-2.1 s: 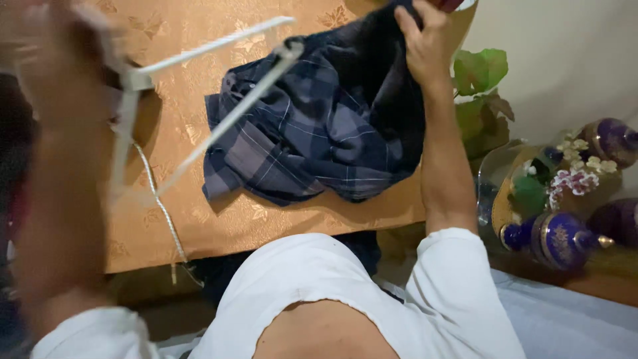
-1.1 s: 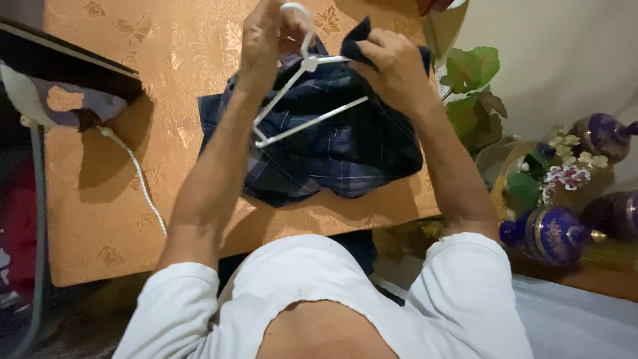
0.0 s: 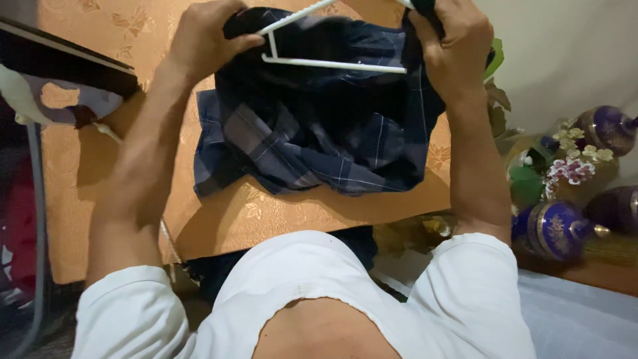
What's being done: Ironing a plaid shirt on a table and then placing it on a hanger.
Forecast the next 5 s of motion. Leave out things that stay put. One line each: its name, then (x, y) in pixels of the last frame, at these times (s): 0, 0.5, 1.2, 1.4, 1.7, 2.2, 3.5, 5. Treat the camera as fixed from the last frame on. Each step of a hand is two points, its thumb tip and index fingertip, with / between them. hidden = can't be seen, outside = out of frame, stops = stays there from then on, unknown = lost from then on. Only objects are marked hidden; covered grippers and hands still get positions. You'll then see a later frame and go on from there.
dark plaid shirt: (319, 110) (313, 108) (319, 114) (314, 115) (316, 110) (327, 109) (294, 115) (291, 112)
white plastic hanger: (341, 15) (342, 8) (351, 27) (347, 17) (336, 18) (332, 22) (275, 40) (275, 40)
left hand: (255, 38)/(243, 13) (226, 8)/(221, 31) outside/(213, 19) unknown
right hand: (411, 14)/(419, 0) (398, 27)/(406, 21) (390, 38)/(399, 32) (386, 39)/(394, 30) (371, 41)/(380, 32) (440, 27)/(434, 24) (319, 67)/(318, 68) (296, 80)/(299, 77)

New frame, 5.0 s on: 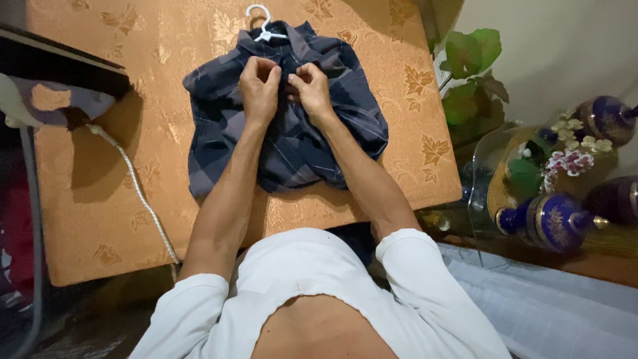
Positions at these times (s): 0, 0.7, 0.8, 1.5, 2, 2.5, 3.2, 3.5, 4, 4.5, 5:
white plastic hanger: (266, 36) (266, 36) (266, 36) (266, 36) (266, 36) (266, 36) (266, 36) (266, 36) (266, 36) (266, 36) (291, 49)
left hand: (277, 70)/(274, 69) (278, 64)/(273, 60) (277, 66)/(266, 58) (286, 69)/(283, 68) (290, 72)/(285, 74) (290, 69)/(285, 68) (287, 74)/(285, 75) (285, 74)/(283, 75) (283, 75)/(281, 81) (283, 78)/(284, 80) (281, 41)/(278, 40)
right hand: (291, 77)/(295, 75) (291, 76)/(297, 71) (293, 74)/(298, 68) (295, 66)/(297, 63) (295, 69)/(295, 68) (294, 75)/(297, 73) (294, 76)/(294, 73) (298, 79)/(296, 73) (289, 81)/(292, 82) (292, 82)/(293, 82) (298, 41)/(308, 36)

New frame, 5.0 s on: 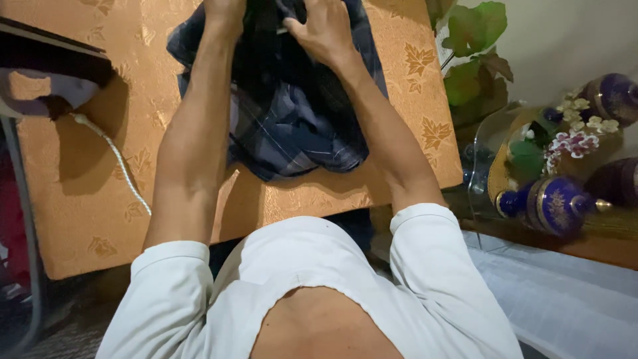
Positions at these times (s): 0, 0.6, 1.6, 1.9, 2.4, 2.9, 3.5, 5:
white plastic hanger: (281, 28) (262, 7) stops
left hand: (272, 18)/(268, 17) (269, 53)/(263, 47) (289, 55)/(288, 53) (293, 57)/(289, 56) (285, 50)/(280, 48) stops
right hand: (291, 18)/(302, 12) (307, 45)/(301, 35) (298, 52)/(295, 44) (299, 49)/(298, 46) (292, 49)/(295, 47) (294, 55)/(293, 55) (293, 53)/(293, 52) (294, 51)/(298, 56)

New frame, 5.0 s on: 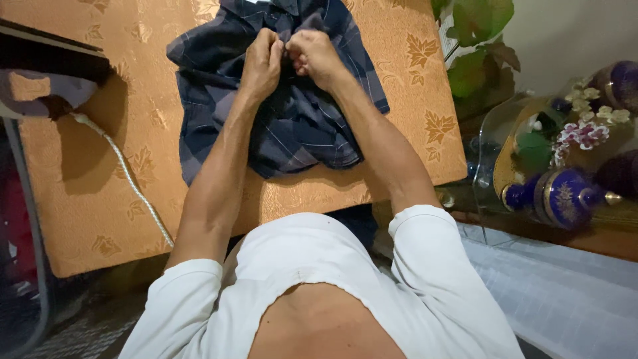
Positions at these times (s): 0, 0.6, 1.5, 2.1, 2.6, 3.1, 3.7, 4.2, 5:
left hand: (279, 43)/(278, 46) (281, 33)/(278, 28) (280, 75)/(275, 75) (278, 75)/(273, 74) (290, 100)/(289, 96) (271, 112)/(267, 110) (304, 85)/(300, 80) (294, 66)/(287, 66) (292, 55)/(290, 57)
right hand: (290, 43)/(294, 49) (289, 26)/(296, 29) (295, 80)/(299, 78) (309, 71)/(307, 63) (322, 66)/(313, 58) (322, 55)/(320, 61) (315, 62)/(310, 62) (309, 69)/(310, 71) (306, 59)/(303, 53)

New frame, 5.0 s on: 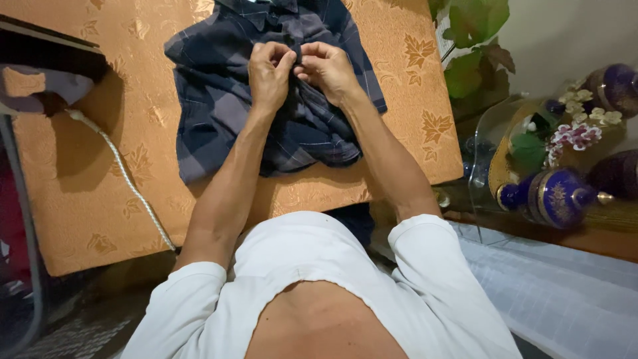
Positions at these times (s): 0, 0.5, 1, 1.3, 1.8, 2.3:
left hand: (291, 54)/(289, 56) (287, 55)/(289, 55) (286, 54)/(289, 58) (292, 36)/(287, 30) (281, 6)/(281, 9) (298, 72)/(287, 59)
right hand: (305, 59)/(302, 52) (293, 61)/(294, 57) (298, 56)/(297, 54) (302, 31)/(297, 33) (320, 49)/(318, 44) (327, 53)/(325, 49)

